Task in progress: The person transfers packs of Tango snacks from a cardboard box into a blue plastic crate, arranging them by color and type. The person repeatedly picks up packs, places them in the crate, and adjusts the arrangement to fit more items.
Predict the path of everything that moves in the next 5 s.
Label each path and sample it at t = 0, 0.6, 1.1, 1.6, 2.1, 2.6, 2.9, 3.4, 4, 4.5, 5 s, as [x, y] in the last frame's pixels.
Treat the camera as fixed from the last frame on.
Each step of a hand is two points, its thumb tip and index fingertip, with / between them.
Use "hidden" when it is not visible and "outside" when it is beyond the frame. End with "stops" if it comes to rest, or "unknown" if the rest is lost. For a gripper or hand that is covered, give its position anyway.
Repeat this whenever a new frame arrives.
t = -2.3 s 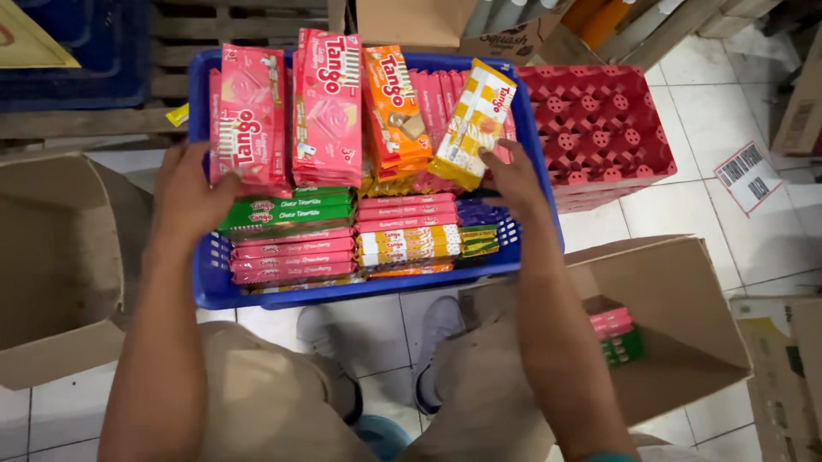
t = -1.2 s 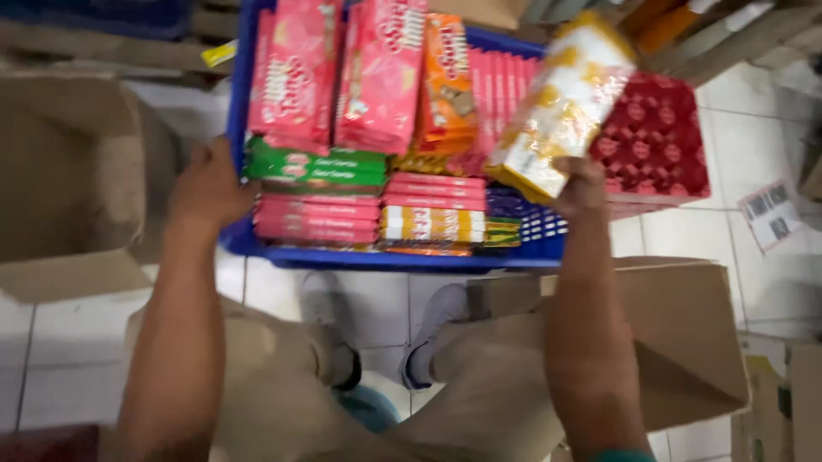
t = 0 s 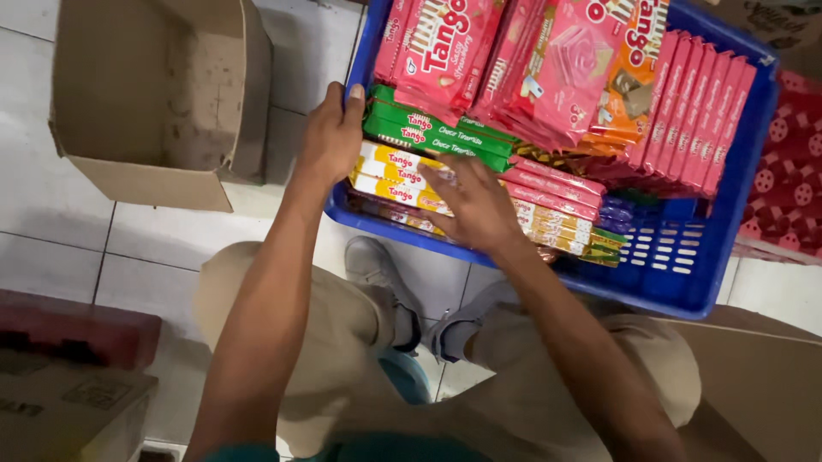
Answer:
yellow and white Tango packs: [401, 180] [407, 175] [445, 196] stops
pink Tango packs: [574, 62] [574, 62] [574, 62] [595, 35] [643, 56] outside [683, 226] [617, 206] [629, 220] [755, 292] [755, 292]
pink Tango packs: [450, 45] [450, 45] [450, 45] [450, 45] [450, 45] [450, 45] [450, 45] [450, 45] [450, 45] [450, 45] [473, 6]
left hand: [356, 86]/[350, 108] [363, 91]/[350, 106] [369, 107]/[347, 105] [373, 112]/[342, 106] [375, 109]/[343, 110] [378, 108]/[344, 106] [376, 106]/[344, 104] [371, 106]/[341, 101] [374, 108]/[342, 99] [425, 93]/[409, 50] [507, 55]/outside
right hand: [421, 208]/[423, 165] [431, 210]/[432, 174] [610, 142]/[619, 99] [523, 80]/[606, 9] [645, 90]/[687, 18] [802, 201]/outside [639, 249]/[677, 148] [569, 211]/[581, 155] [559, 205]/[570, 157] [617, 203]/[631, 162] [634, 196]/[648, 153]

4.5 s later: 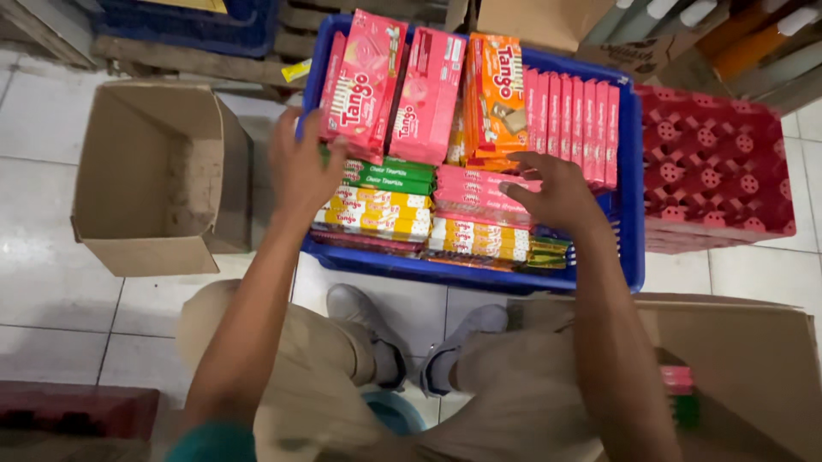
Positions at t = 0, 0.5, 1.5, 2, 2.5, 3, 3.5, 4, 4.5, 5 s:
pink Tango packs: [363, 83] [371, 78] [507, 165] [506, 211] [494, 227] stops
orange Tango packs: [496, 99] [496, 99] [496, 99] [496, 99] [496, 99] [496, 99] [496, 99] [496, 99] [506, 97] [678, 155]
left hand: [341, 138]/[321, 110] [401, 105]/[348, 53] [502, 218]/[452, 132] [394, 214]/[374, 184] [393, 215]/[378, 184] [398, 219]/[385, 195] [399, 220]/[386, 198] [399, 219]/[389, 201] [406, 222]/[389, 208] [416, 225]/[403, 214]
right hand: [508, 194]/[510, 161] [515, 184]/[520, 152] [505, 188]/[555, 127] [517, 248]/[509, 176] [496, 264]/[481, 201] [477, 257]/[464, 208] [504, 247]/[547, 190] [510, 162]/[543, 124] [466, 138]/[500, 81] [646, 139]/[615, 119]

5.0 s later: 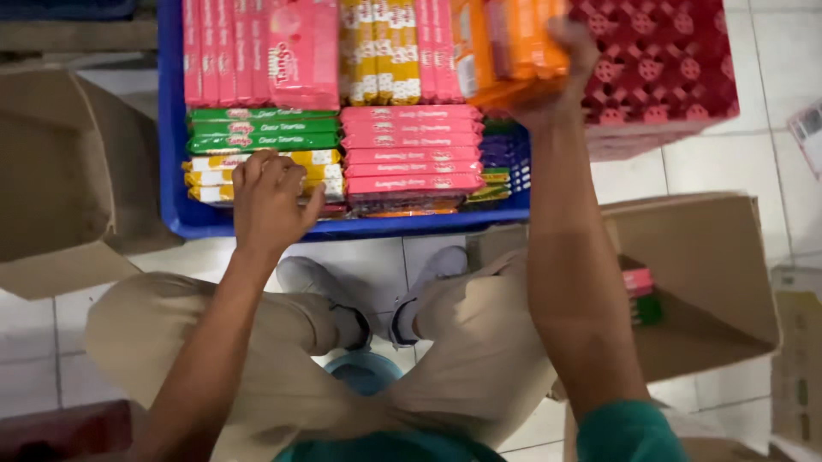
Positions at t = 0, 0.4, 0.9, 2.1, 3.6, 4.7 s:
orange Tango packs: [511, 45] [597, 99] [539, 80] [531, 103] [511, 101] [511, 101]
pink Tango packs: [304, 46] [304, 46] [304, 46] [304, 46] [303, 16] [524, 155]
left hand: [321, 189]/[303, 179] [436, 206]/[431, 194] [460, 194]/[449, 171] [455, 193]/[445, 173] [344, 68]/[297, 5] [463, 172]/[468, 121]
right hand: [533, 35]/[499, 17] [612, 91]/[651, 39] [506, 96]/[609, 38] [505, 113]/[573, 89] [476, 130]/[511, 71] [557, 140]/[595, 73]

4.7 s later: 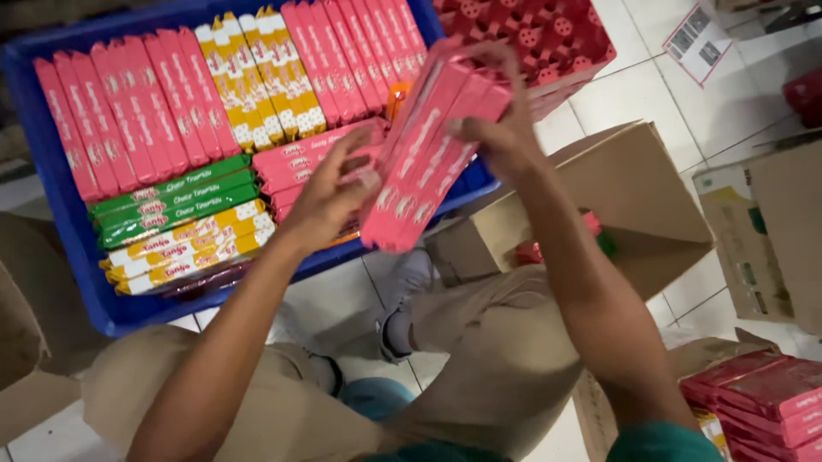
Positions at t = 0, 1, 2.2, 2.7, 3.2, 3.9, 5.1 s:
pink Tango packs: [430, 148] [442, 134] [430, 140] [437, 139] stops
pink Tango packs: [559, 240] [559, 240] [559, 240] [559, 240] [559, 240] [575, 235] [563, 230]
left hand: [379, 179]/[372, 129] [350, 224]/[337, 196] [349, 226]/[337, 200] [348, 231]/[348, 213] [418, 249]/[440, 233] [498, 233]/[518, 212] [497, 232]/[516, 212]
right hand: [454, 126]/[467, 57] [435, 137]/[468, 109] [417, 147]/[436, 96] [512, 124]/[533, 73] [490, 268]/[485, 265] [534, 244]/[552, 248] [549, 220]/[582, 224]

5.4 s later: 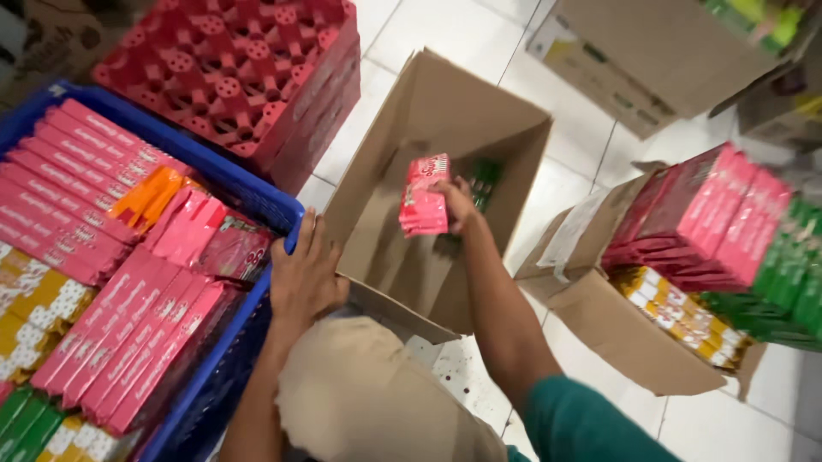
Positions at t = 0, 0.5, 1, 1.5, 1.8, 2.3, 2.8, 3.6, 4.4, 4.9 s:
pink Tango packs: [425, 195] [320, 165] outside outside outside outside outside hidden hidden hidden
green Tango packs: [480, 190] [480, 190] [480, 190] [480, 190] [480, 190] [480, 190] [480, 190] [480, 190] [469, 192] [433, 170]
left hand: [337, 270]/[335, 243] [273, 237]/[259, 188] outside outside outside outside outside [364, 272]/[341, 243] [369, 257]/[347, 225] [364, 256]/[346, 232]
right hand: [425, 183]/[450, 174] [350, 241]/[365, 127] [59, 290]/[39, 233] outside outside outside outside [426, 213]/[451, 207] [444, 204]/[476, 186] [430, 190]/[465, 173]

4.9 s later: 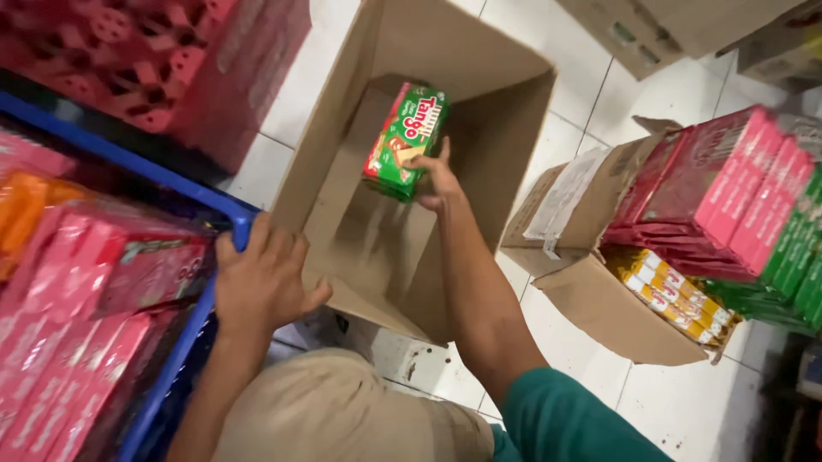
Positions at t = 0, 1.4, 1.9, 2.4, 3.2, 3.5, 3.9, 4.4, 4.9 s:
green Tango packs: [406, 140] outside outside outside outside outside outside hidden hidden
open brown cardboard box: [405, 160] [405, 160] [405, 160] [405, 160] [405, 160] [409, 164] [399, 126] [331, 77] [342, 84]
left hand: [326, 272]/[299, 242] outside outside outside [22, 413]/[46, 385] [276, 346]/[281, 323] [305, 255]/[306, 253] [252, 196]/[251, 190] [281, 189]/[281, 191]
right hand: [402, 165]/[443, 137] outside outside outside outside [394, 359]/[429, 291] [434, 281]/[472, 226] [368, 226]/[399, 157] [389, 276]/[417, 222]

